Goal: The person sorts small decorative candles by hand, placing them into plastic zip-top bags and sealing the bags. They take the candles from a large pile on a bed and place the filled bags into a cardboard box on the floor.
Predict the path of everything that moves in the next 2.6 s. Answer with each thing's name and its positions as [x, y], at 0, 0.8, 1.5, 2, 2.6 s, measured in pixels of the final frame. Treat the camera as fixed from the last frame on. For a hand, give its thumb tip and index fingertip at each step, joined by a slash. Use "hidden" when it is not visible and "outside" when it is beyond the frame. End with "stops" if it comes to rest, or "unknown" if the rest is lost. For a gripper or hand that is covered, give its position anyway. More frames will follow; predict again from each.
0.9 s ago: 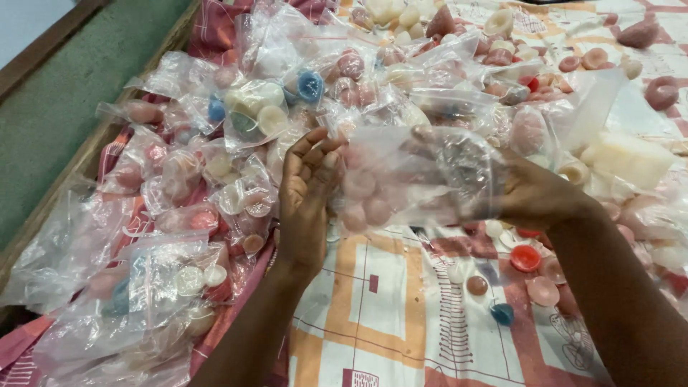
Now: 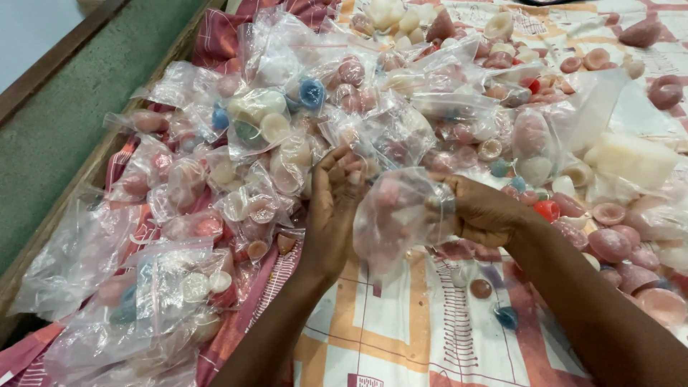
clear plastic zip-top bag: [400, 215] [427, 220] [437, 219] [462, 176] [428, 203]
left hand: [355, 177]/[350, 146] [396, 211]/[388, 172] [389, 209]/[392, 165] [428, 261]/[383, 144] [454, 280]/[458, 212]
right hand: [418, 208]/[393, 192] [480, 201]/[470, 203] [472, 161]/[471, 158] [508, 112]/[511, 111] [456, 150]/[462, 155]

